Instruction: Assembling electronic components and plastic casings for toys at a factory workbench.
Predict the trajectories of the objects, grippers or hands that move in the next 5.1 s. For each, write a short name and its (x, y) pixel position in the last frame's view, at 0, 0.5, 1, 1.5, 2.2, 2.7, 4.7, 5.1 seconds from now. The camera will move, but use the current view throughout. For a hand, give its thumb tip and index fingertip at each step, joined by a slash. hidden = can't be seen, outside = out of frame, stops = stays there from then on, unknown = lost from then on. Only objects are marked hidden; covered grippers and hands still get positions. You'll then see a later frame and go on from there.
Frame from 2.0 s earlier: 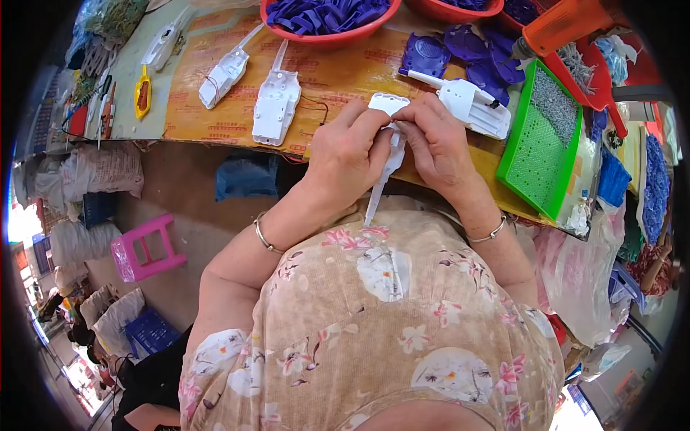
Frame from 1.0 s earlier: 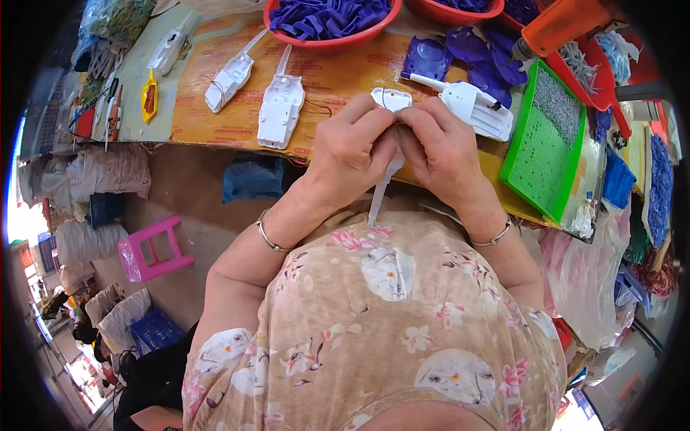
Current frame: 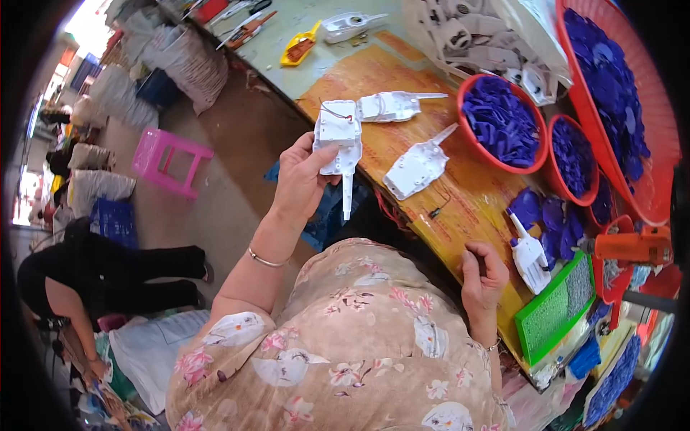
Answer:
white plastic toy casing half with antenna: (339, 136) (349, 147) (417, 147) (405, 136) stops
white plastic toy casing half with antenna and wired connector: (388, 107) (388, 107) (388, 107) (392, 105) (354, 109) (365, 125) (354, 99) (355, 89)
flat white plastic toy casing half with antenna: (416, 169) (416, 169) (416, 169) (416, 169) (416, 169) (416, 169) (374, 100) (367, 98)
left hand: (332, 145)/(335, 138) (345, 156)/(349, 148) (404, 143)/(397, 127) (385, 120)/(384, 88) (321, 105)/(366, 100) (340, 119)/(373, 108) (358, 121)/(356, 85) (352, 110)/(350, 74)

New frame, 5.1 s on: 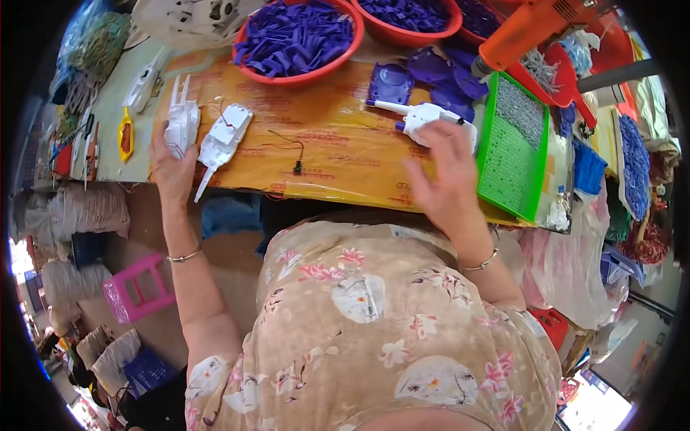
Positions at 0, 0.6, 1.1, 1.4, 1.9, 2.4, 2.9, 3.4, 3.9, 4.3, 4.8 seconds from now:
white plastic toy casing half with antenna: (225, 136) (225, 136) (226, 133) (228, 126) (235, 137) (232, 150) (255, 141) (231, 146) (231, 146) (231, 146) (240, 150)
thin red wires with black connector: (298, 167) (298, 167) (298, 167) (298, 167) (304, 152) (311, 137) (310, 131) (290, 167) (285, 140) (280, 146) (293, 103)
white toy walkie-talkie with purple tips: (437, 126) (429, 134) (434, 110) stops
left hand: (189, 144)/(165, 122) (185, 165)/(159, 151) (240, 150)/(212, 133) (250, 135)/(229, 128) (265, 139)/(233, 130) (269, 153)/(225, 135) (286, 148)/(240, 133) (287, 144)/(294, 140) (265, 133)/(271, 132) (247, 136)/(253, 138) (273, 152)/(236, 136)
right hand: (415, 160)/(423, 129) (447, 161)/(459, 123) (453, 133)/(479, 96) (408, 159)/(408, 127) (318, 120)/(321, 107) (314, 112)/(317, 115) (311, 111)/(304, 101) (296, 141)/(283, 114) (299, 149)/(283, 123) (298, 150)/(285, 132) (314, 103)/(314, 93)

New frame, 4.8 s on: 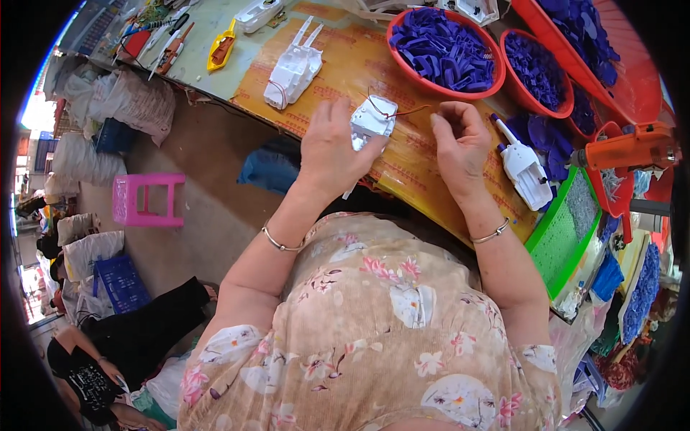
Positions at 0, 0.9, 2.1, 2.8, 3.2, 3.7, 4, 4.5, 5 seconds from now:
white plastic toy casing half with antenna: (371, 123) (389, 122) (385, 157) (388, 157) (389, 159) (391, 153) (390, 156) (393, 157) (392, 131)
thin red wires with black connector: (425, 108) (393, 124) (395, 136) (444, 129) (444, 129) hidden hidden hidden hidden
left hand: (378, 139)/(351, 106) (385, 125)/(387, 120) (386, 137)/(388, 135) (386, 137)/(389, 137) (388, 136)/(388, 137) (389, 134)/(389, 136) (391, 132)/(394, 136) (389, 131)/(391, 135) (396, 144)/(397, 107)
right hand: (434, 116)/(438, 108) (400, 127)/(398, 117) (397, 141)/(397, 135) (402, 138)/(403, 131) (403, 139)/(404, 132) (409, 135)/(409, 124) (407, 137)/(404, 124) (410, 125)/(407, 121) (422, 117)/(407, 111)

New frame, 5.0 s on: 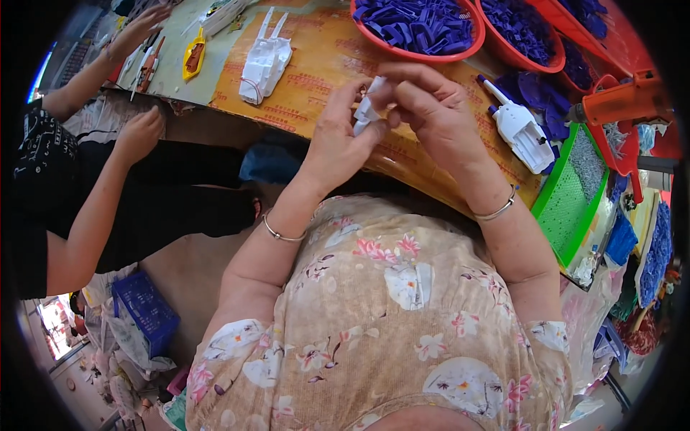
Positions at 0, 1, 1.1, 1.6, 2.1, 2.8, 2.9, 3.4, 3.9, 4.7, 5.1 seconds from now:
white plastic toy casing half with antenna: (368, 108) (406, 132) (396, 121) (328, 106) (348, 119) (383, 97) (383, 97) (384, 104) (382, 107) (397, 96) (389, 96)
thin red wires with black connector: hidden (427, 97) (427, 97) (418, 99) (428, 105) (373, 121) (365, 131) (235, 90) hidden hidden hidden
left hand: (378, 120)/(372, 83) (405, 159)/(411, 127) (401, 149)/(405, 120) (321, 103)/(330, 88) (337, 106)/(355, 94) (364, 98)/(374, 97) (365, 104)/(373, 98) (238, 75)/(248, 73) (250, 48)/(258, 48) (299, 101)/(297, 97) (217, 47)/(223, 49)
right hand: (397, 88)/(381, 85) (432, 156)/(431, 151) (453, 159)/(451, 155) (426, 99)/(427, 92) (433, 106)/(427, 103) (388, 126)/(384, 116) (383, 134)/(373, 126) (388, 141)/(380, 95) (405, 139)/(386, 109) (414, 127)/(399, 96) (405, 131)/(390, 100)

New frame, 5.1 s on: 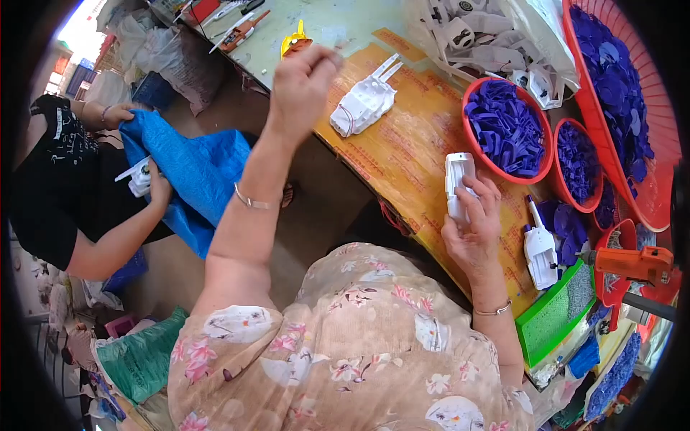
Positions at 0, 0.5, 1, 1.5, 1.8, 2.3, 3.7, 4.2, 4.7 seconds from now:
white plastic toy casing half with antenna: (460, 187) (462, 189) (474, 188) (466, 182) (474, 196) (467, 213) (477, 208) stops
white plastic toy casing half with antenna and wired connector: (361, 107) (361, 107) (361, 107) (361, 107) (411, 170) (403, 156) (500, 235) (495, 268) (508, 264)
thin red wires with black connector: hidden (383, 69) (406, 86) (387, 85) (366, 94) stops
left hand: (340, 64)/(342, 67) (380, 75)/(377, 78) (403, 93)/(401, 93) (384, 87)/(378, 75) (391, 158)/(386, 123) (404, 178)/(397, 137) (461, 244)/(469, 207) (479, 237)/(493, 223) (500, 218)/(497, 220)
right hand: (456, 218)/(459, 190) (457, 220)/(461, 194) (463, 221)/(469, 195) (460, 214)/(466, 190) (463, 224)/(478, 200) (456, 244)/(467, 220) (493, 255)/(505, 239) (515, 265)/(522, 255) (495, 284)/(502, 269)

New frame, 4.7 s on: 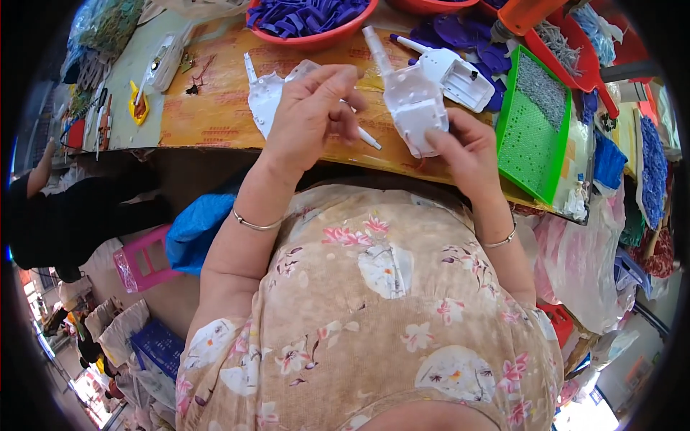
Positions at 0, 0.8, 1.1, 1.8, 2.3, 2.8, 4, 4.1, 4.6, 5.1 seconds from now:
white plastic toy casing half with antenna: (305, 75) (305, 75) (305, 75) (310, 87) (266, 112) (175, 203) hidden hidden hidden hidden
white plastic toy casing half with antenna and wired connector: (416, 110) (384, 136) (331, 139) (259, 100) (256, 121) (178, 191) (216, 268) (235, 279) (262, 209) (286, 201)
flat white plastic toy casing half with antenna: (266, 102) (266, 102) (266, 102) (277, 91) (265, 157) (201, 215) hidden hidden hidden hidden
blue woven plastic bag: (201, 228) (201, 228) (201, 228) (201, 228) (201, 228) (201, 228) (201, 228) (237, 256) (246, 229) (249, 182)
left hand: (347, 73)/(361, 79) (393, 128)/(393, 107) (349, 136)/(353, 106) (288, 114)/(251, 91) (254, 150)/(281, 104) (213, 226)/(230, 175) (229, 291)/(218, 278) (239, 300)/(230, 286) (272, 223)/(258, 201) (293, 219)/(283, 202)
right hand: (425, 141)/(421, 122) (409, 171)/(403, 158) (451, 131)/(445, 119) (338, 115)/(361, 91) (296, 152)/(307, 110) (305, 162)/(303, 124) (330, 141)/(333, 135) (324, 144)/(327, 139) (267, 193)/(259, 176) (283, 169)/(286, 165)

